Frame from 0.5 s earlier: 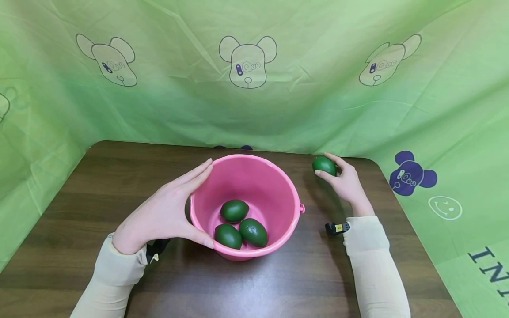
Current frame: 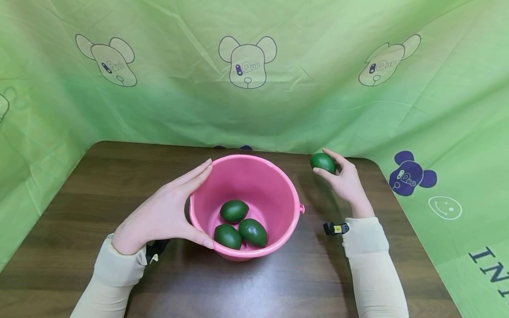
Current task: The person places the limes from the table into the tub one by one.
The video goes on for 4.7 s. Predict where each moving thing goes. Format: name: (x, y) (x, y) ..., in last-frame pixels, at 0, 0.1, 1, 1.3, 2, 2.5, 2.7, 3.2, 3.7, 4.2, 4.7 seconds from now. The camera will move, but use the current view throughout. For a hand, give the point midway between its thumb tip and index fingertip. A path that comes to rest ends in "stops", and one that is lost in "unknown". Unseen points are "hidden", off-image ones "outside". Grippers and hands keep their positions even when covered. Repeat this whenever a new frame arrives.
green lime: (323, 163) (323, 163) (321, 159) (320, 158) (317, 159) (316, 161) (316, 162) (316, 165) (313, 168) (310, 172) (305, 175)
right hand: (332, 158) (332, 157) (331, 154) (330, 153) (326, 155) (325, 157) (326, 159) (325, 164) (322, 168) (319, 172) (314, 176)

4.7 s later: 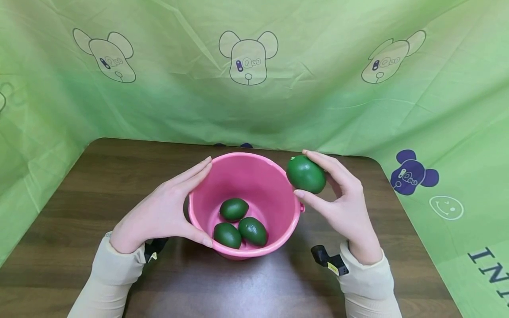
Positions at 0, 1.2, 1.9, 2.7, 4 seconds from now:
green lime: (306, 174) (288, 182) (283, 184) (250, 206) (250, 206)
right hand: (315, 175) (295, 184) (289, 186) stops

